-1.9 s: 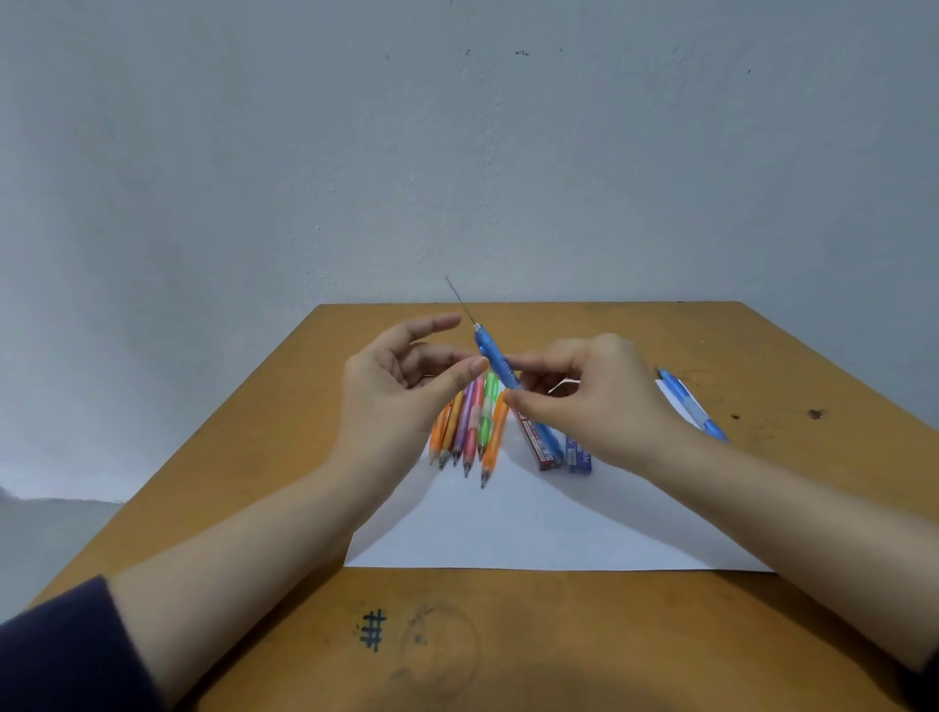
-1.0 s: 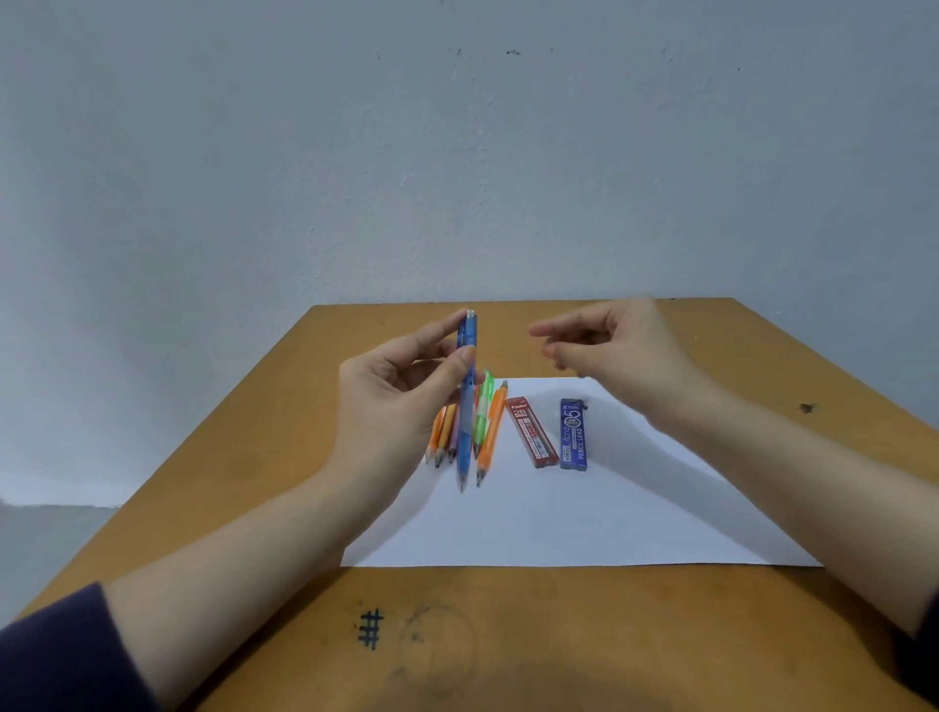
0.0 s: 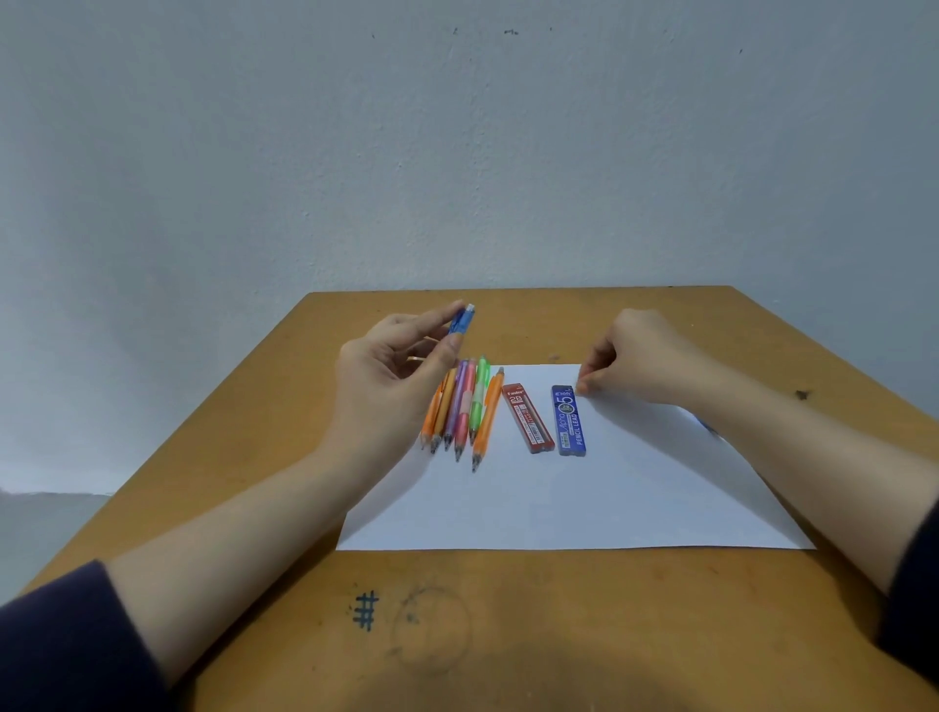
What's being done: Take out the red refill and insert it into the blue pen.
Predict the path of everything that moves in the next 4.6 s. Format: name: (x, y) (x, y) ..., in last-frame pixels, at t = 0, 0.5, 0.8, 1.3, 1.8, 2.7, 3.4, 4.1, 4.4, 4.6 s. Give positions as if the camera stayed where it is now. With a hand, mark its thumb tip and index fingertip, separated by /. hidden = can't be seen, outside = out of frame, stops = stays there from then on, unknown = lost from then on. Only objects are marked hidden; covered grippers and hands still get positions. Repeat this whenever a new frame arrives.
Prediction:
blue mechanical pencil: (439, 367) (456, 382) (458, 383) (463, 387) (459, 384) (415, 362) (412, 360) (416, 367) (433, 378) (444, 384)
clear cap of blue pencil: hidden hidden hidden hidden hidden hidden (473, 337) (483, 336) (524, 370) (543, 378)
small eraser plug of blue pencil: (580, 391) (536, 343) (520, 347) (518, 355) (510, 356) (450, 310) (445, 306) (449, 311) (473, 331) (487, 347)
left hand: (456, 339)/(464, 297) (483, 374)/(501, 343) (487, 377)/(505, 344) (491, 382)/(509, 348) (483, 383)/(498, 345) (435, 338)/(436, 319) (430, 335)/(430, 318) (434, 339)/(434, 321) (453, 358)/(455, 338) (465, 369)/(470, 352)
right hand: (576, 385)/(580, 382) (540, 345)/(538, 344) (523, 342)/(519, 339) (521, 347)/(518, 345) (507, 354)/(508, 349) (482, 312)/(473, 309) (467, 332)/(478, 322) (488, 339)/(482, 336) (527, 378)/(517, 365) (553, 376)/(538, 360)

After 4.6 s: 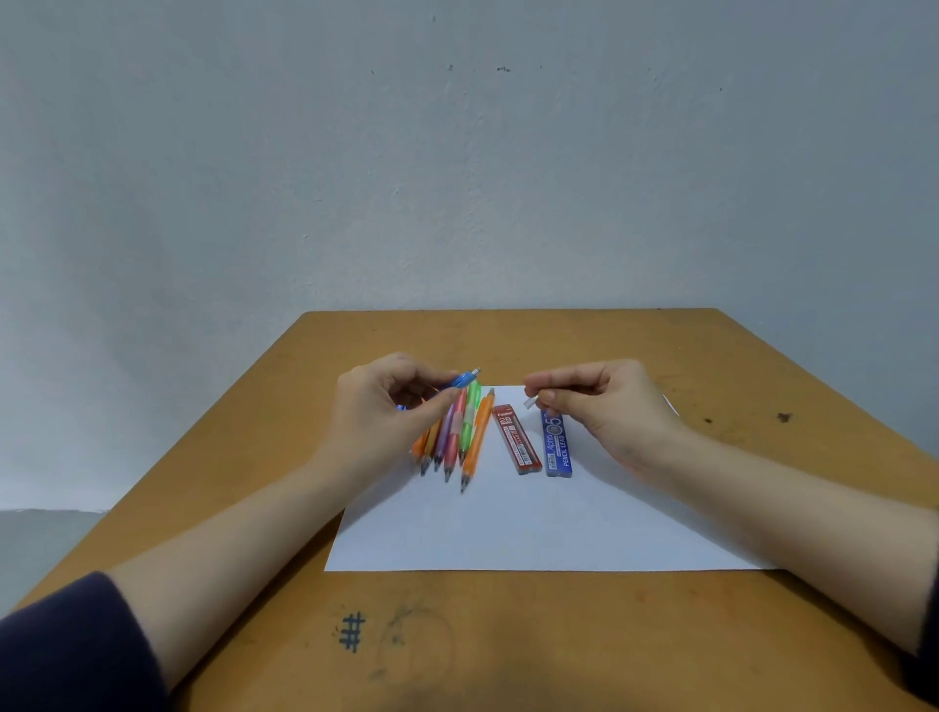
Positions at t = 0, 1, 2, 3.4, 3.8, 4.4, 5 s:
blue mechanical pencil: (434, 407) (456, 428) (516, 400) (584, 402) stops
clear cap of blue pencil: (531, 401) (518, 406) (564, 345) hidden hidden hidden (629, 345)
small eraser plug of blue pencil: (475, 371) (511, 408) hidden hidden hidden hidden hidden
left hand: (455, 392)/(460, 376) (483, 429)/(492, 403) (499, 445)/(500, 410) (502, 388)/(578, 485) stops
right hand: (541, 399)/(525, 384) (528, 402)/(521, 388) (559, 348)/(546, 349) (614, 345)/(634, 369) stops

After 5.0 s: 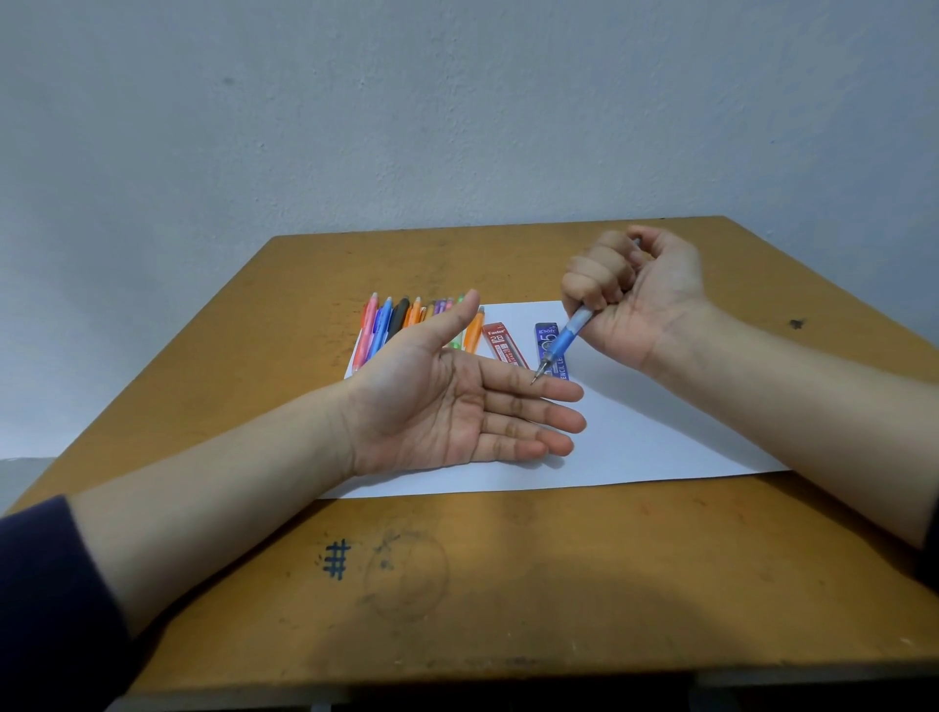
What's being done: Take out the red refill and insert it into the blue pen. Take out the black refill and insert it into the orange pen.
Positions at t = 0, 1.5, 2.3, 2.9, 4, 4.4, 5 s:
blue mechanical pencil: (585, 313) (524, 286) (623, 295) (651, 322) stops
orange mechanical pencil: (474, 333) (474, 333) (474, 333) (474, 333) (474, 333) (481, 369) (491, 350)
clear cap of blue pencil: (637, 242) (557, 212) (589, 242) (615, 279) (609, 285) (609, 285) hidden
left hand: (487, 290)/(578, 404) (510, 342)/(552, 368) (503, 382)/(499, 315) (506, 384)/(499, 317) (450, 320)/(452, 289) (446, 331)/(444, 291) (435, 296)/(439, 276)
right hand: (617, 244)/(640, 268) (527, 263)/(509, 246) (591, 279)/(595, 255) (615, 314)/(619, 282) (484, 345)/(468, 320) (489, 365)/(471, 377) (499, 318)/(485, 331)

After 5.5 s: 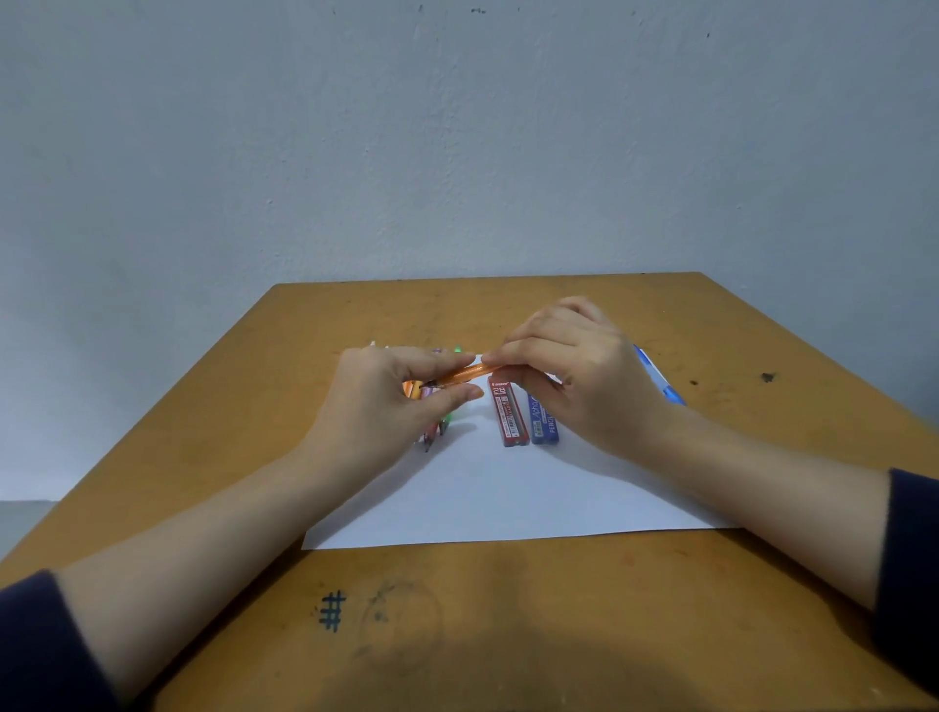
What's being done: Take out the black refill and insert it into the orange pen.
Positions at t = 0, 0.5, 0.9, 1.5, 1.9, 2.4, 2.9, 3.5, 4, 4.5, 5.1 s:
orange mechanical pencil: (469, 373) (469, 347) (465, 345) (452, 336) (451, 334) (452, 337) (452, 338) (458, 342) (464, 345) (452, 339) (451, 338)
blue lead refill case: (541, 413) (541, 413) (541, 413) (541, 413) (541, 413) (505, 413) stops
red lead refill case: (508, 411) (508, 411) (508, 411) (508, 411) (508, 411) (481, 411) stops
clear cap of orange pencil: hidden hidden (547, 330) (557, 334) (553, 399) (521, 401) (547, 388) stops
small eraser plug of orange pencil: hidden hidden hidden (533, 316) (531, 320) (535, 324) (536, 325) (543, 327) (552, 332) (569, 358) (559, 399)
left hand: (477, 390)/(471, 351) (438, 357)/(442, 329) (431, 354)/(437, 328) (423, 343)/(427, 314) (422, 342)/(425, 316) (424, 344)/(429, 318) (425, 344)/(426, 322) (427, 348)/(433, 325) (434, 354)/(442, 329) (423, 344)/(427, 318) (423, 345)/(428, 320)
right hand: (496, 353)/(495, 350) (541, 336)/(539, 317) (557, 334)/(543, 321) (575, 329)/(554, 330) (561, 395)/(540, 394) (525, 401)/(508, 390) (549, 387)/(528, 369) (552, 336)/(542, 320) (556, 331)/(551, 332) (575, 348)/(568, 351) (560, 388)/(554, 388)

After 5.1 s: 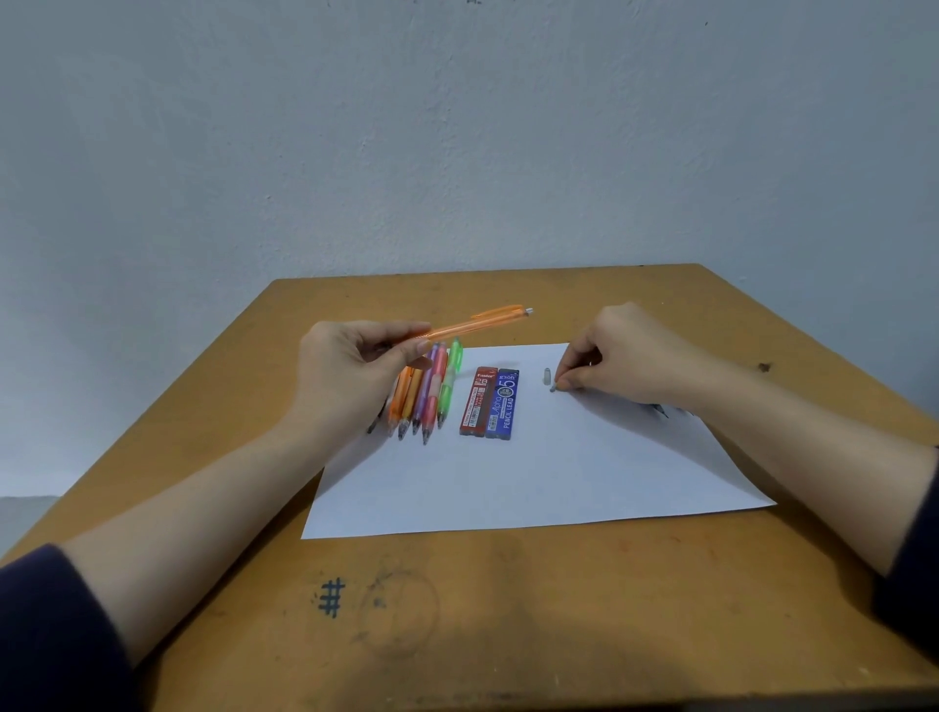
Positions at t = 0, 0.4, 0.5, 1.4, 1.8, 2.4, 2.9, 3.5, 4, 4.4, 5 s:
orange mechanical pencil: (448, 330) (458, 324) (459, 322) (577, 399) (580, 430) stops
blue lead refill case: (502, 404) (502, 404) (502, 404) (502, 404) (502, 404) (502, 404) (502, 403) (500, 379) (480, 350) stops
small eraser plug of orange pencil: (553, 389) (527, 388) stops
left hand: (421, 337)/(425, 313) (430, 340)/(432, 312) (429, 341)/(432, 311) (477, 391)/(463, 356) (469, 393)/(462, 350) (470, 394)/(463, 350) (464, 397)/(462, 350) (465, 394)/(463, 348) (493, 371)/(493, 298) (471, 359)/(475, 308) (468, 360)/(481, 314)
right hand: (558, 380)/(552, 380) (543, 324)/(536, 302) (541, 316)/(539, 298) (563, 369)/(556, 334) (550, 401)/(550, 371) (536, 362)/(537, 341) (486, 436)/(504, 355) (483, 393)/(492, 328) (512, 322)/(523, 321) (508, 320)/(522, 319) (523, 342)/(513, 311)

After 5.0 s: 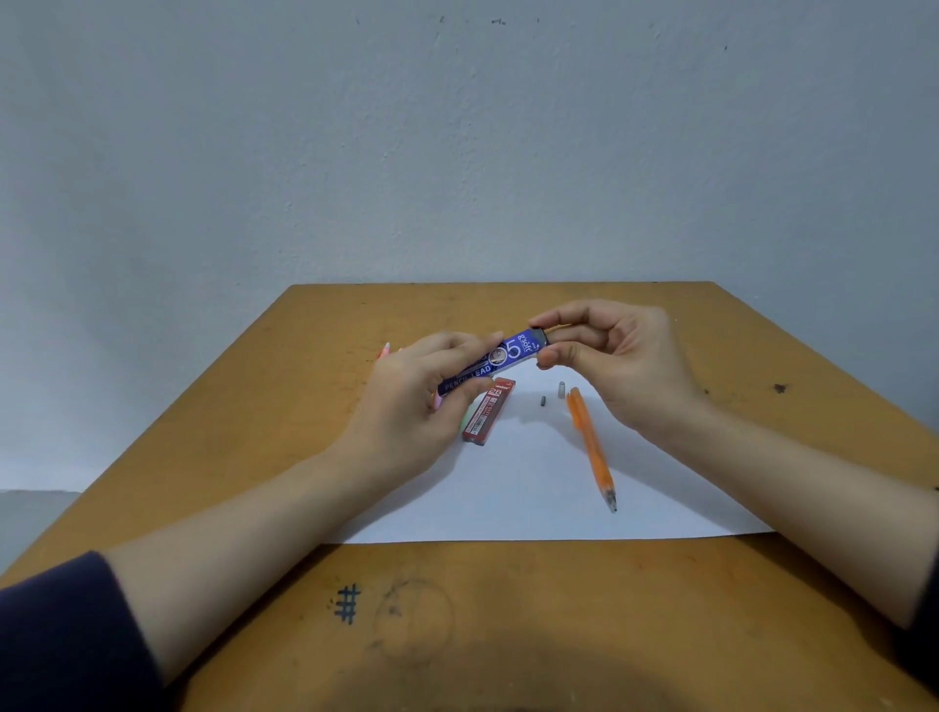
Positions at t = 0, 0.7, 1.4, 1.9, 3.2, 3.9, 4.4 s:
blue lead refill case: (491, 361) (487, 368) (515, 343) (562, 322) (536, 335) stops
left hand: (486, 371)/(499, 327) (477, 381)/(496, 337) (508, 379)/(510, 337) (434, 320)/(510, 361) (423, 313)/(522, 373) (480, 366)/(501, 377) (476, 364)/(479, 371)
right hand: (541, 355)/(532, 324) (545, 346)/(530, 321) (533, 338)/(528, 312) (554, 331)/(528, 283) (573, 329)/(519, 312) (559, 337)/(514, 316) (561, 333)/(519, 314)

